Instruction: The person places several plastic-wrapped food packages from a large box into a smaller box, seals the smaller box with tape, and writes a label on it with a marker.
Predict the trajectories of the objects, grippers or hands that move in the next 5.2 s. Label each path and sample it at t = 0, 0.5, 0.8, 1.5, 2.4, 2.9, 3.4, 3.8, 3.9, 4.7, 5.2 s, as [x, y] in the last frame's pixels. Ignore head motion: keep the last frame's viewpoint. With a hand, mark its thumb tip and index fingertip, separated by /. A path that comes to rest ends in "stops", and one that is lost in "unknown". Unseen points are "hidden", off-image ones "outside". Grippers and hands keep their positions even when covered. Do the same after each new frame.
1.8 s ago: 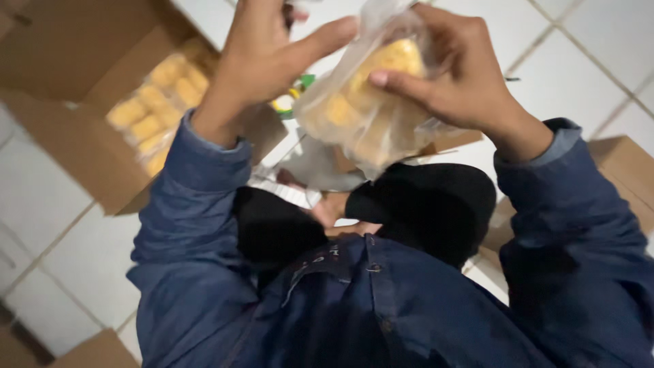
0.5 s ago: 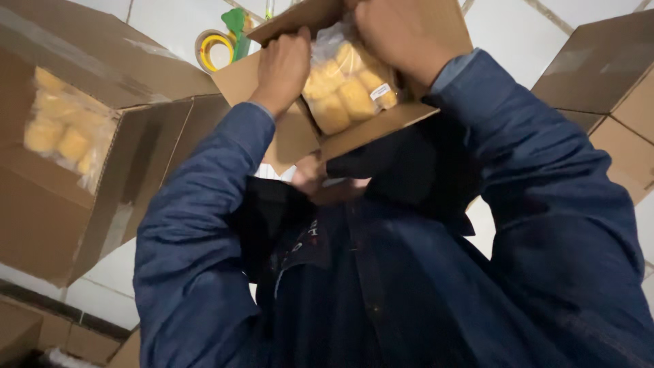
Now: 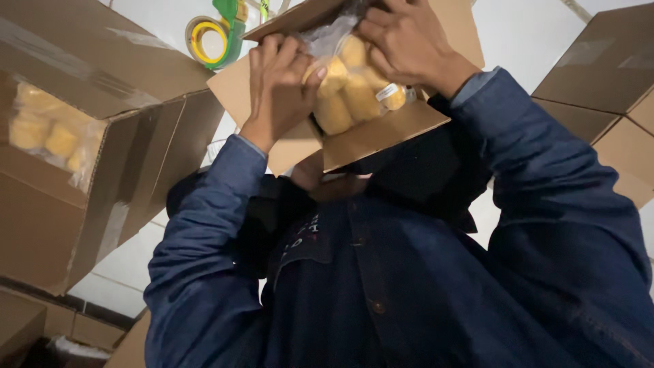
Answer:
plastic-wrapped pack of yellow food: [355, 80] [327, 101] [327, 101] [327, 101] [329, 47] [331, 44] [316, 52] stops
small cardboard box: [353, 90] [353, 90] [353, 90] [311, 46] [331, 48] [327, 42] [318, 39] [322, 47] [322, 43] [328, 49] [316, 44]
left hand: [321, 72]/[310, 61] [265, 107]/[257, 89] [203, 209]/[168, 210] [245, 64]/[237, 49] [310, 73]/[301, 29] [315, 68]/[300, 19] [240, 55]/[221, 19] [307, 77]/[306, 50] [309, 78]/[312, 54] [310, 35]/[313, 21] [349, 78]/[343, 60]
right hand: [376, 49]/[369, 32] [463, 48]/[478, 16] [496, 127]/[525, 111] [429, 29]/outside [435, 42]/[458, 13] [411, 61]/outside [412, 68]/[430, 1] [384, 110]/[356, 56] [371, 108]/[341, 54] [366, 78]/[338, 56] [404, 77]/[382, 63]

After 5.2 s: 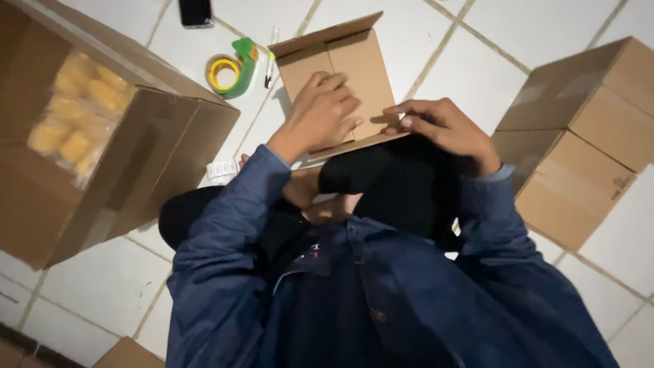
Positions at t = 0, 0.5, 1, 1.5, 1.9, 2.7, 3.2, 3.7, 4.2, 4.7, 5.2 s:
plastic-wrapped pack of yellow food: [339, 96] [339, 96] [352, 96] [353, 101] [347, 99] [352, 102] [351, 105] [351, 105] hidden hidden hidden
small cardboard box: [335, 90] [329, 97] [345, 92] [346, 90] [346, 90] [346, 90] [349, 88] [347, 97] [347, 111] [341, 94] [343, 94]
left hand: [358, 119]/[355, 105] [286, 114]/[283, 111] [322, 105]/[321, 89] [330, 117]/[335, 82] [322, 99]/[326, 65] [318, 88]/[323, 68] [288, 105]/[282, 69] [307, 103]/[295, 66] [331, 80]/[323, 39] [290, 112]/[317, 76] [245, 82]/[238, 75]
right hand: [405, 122]/[387, 109] [360, 137]/[352, 122] [416, 89]/[413, 71] [370, 107]/[356, 51] [368, 91]/[360, 55] [379, 76]/[364, 48] [420, 87]/[416, 70] [380, 67]/[358, 28] [352, 127]/[338, 98] [339, 146]/[339, 110] [331, 126]/[329, 79]

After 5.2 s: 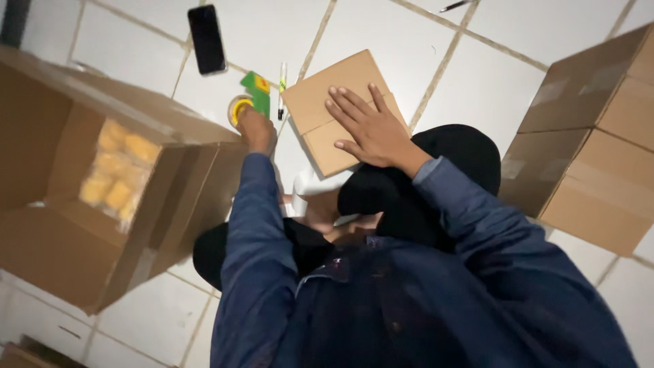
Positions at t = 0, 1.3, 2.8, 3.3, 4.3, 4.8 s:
small cardboard box: [342, 112] [358, 107] [346, 136] [329, 130] [311, 119] [309, 131]
green and yellow tape dispenser: [251, 100] [344, 124] [355, 145] [238, 188] [197, 76] [205, 78]
left hand: [259, 112]/[252, 107] [328, 123]/[309, 132] [354, 135]/[322, 145] [245, 185]/[224, 186] [215, 95]/[198, 77] [253, 141]/[240, 120]
right hand: [334, 144]/[327, 100] [382, 84]/[377, 88] [369, 169]/[350, 82] [360, 166]/[347, 71] [261, 139]/[259, 102] [363, 85]/[340, 82]

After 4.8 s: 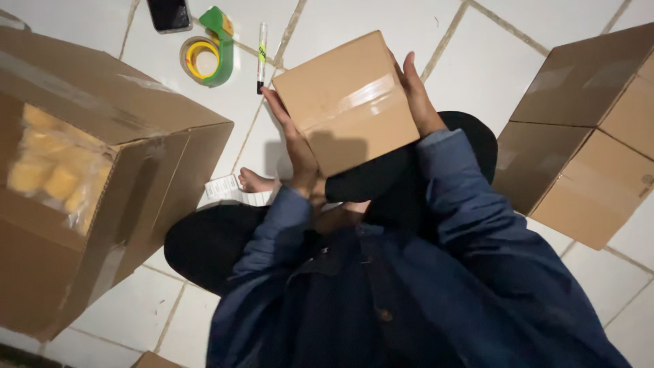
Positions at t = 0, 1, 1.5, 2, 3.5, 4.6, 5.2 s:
small cardboard box: [345, 104] [351, 76] [345, 72] [370, 82] [357, 108] [366, 110] [368, 111]
white and neon green marker: [262, 57] [224, 98] [242, 127] [303, 153] [280, 111] [272, 121] [270, 124]
black marker cap: [260, 87] [261, 105] [303, 122] hidden [399, 20] [401, 27] [400, 27]
left hand: [285, 112]/[267, 88] [254, 93]/[255, 96] [291, 126]/[285, 118] [366, 158]/[357, 162] [362, 63]/[357, 58] [355, 75]/[351, 71] [358, 77]/[353, 75]
right hand: [410, 56]/[378, 51] [312, 125]/[335, 55] [376, 68]/[411, 34] [358, 178]/[345, 170] [368, 53]/[393, 39] [371, 57]/[396, 45] [370, 58]/[398, 46]

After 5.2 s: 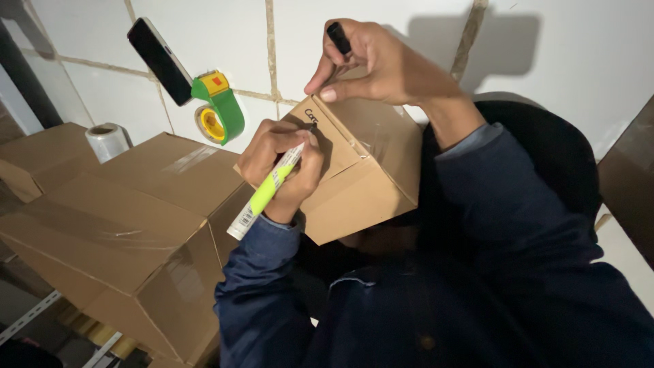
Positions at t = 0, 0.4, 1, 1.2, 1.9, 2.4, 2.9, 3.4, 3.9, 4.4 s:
white and neon green marker: [269, 187] [270, 189] [272, 187] [272, 190] [286, 195] [285, 200] [293, 200] [293, 207] [296, 214] [266, 197]
black marker cap: [338, 38] [341, 38] [340, 37] [339, 39] [343, 42] [344, 43] [346, 42] [347, 47] [347, 53] [350, 46]
left hand: [310, 130]/[298, 138] [310, 135]/[300, 138] [315, 136]/[303, 142] [315, 136]/[303, 144] [327, 148]/[315, 151] [327, 150]/[316, 155] [334, 154]/[322, 158] [333, 158]/[322, 161] [339, 164]/[328, 168] [311, 153]/[299, 156]
right hand: [321, 93]/[347, 64] [322, 94]/[349, 64] [321, 95]/[347, 64] [321, 95]/[348, 65] [325, 95]/[351, 69] [326, 99]/[352, 68] [326, 98]/[350, 68] [328, 100]/[355, 73] [329, 106]/[355, 75] [330, 101]/[358, 70]

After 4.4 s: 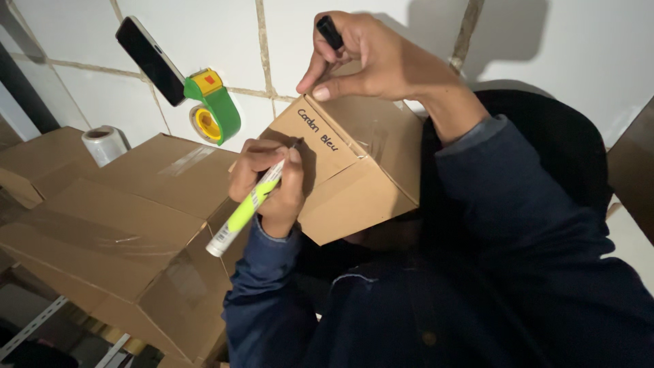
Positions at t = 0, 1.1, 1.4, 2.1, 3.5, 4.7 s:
small cardboard box: [334, 166] [329, 163] [328, 165] [331, 166] [265, 43] outside
white and neon green marker: [250, 202] [259, 197] [251, 208] [188, 152] hidden [274, 65]
black marker cap: [329, 33] [322, 24] [320, 25] [293, 94] hidden [277, 103]
left hand: [295, 152]/[282, 157] [295, 142]/[281, 146] [286, 148]/[276, 153] [185, 122]/[238, 127] [197, 40]/[202, 30] outside
right hand: [312, 95]/[339, 60] [305, 87]/[332, 52] [302, 90]/[331, 54] [289, 113]/[276, 84] outside [571, 136]/outside

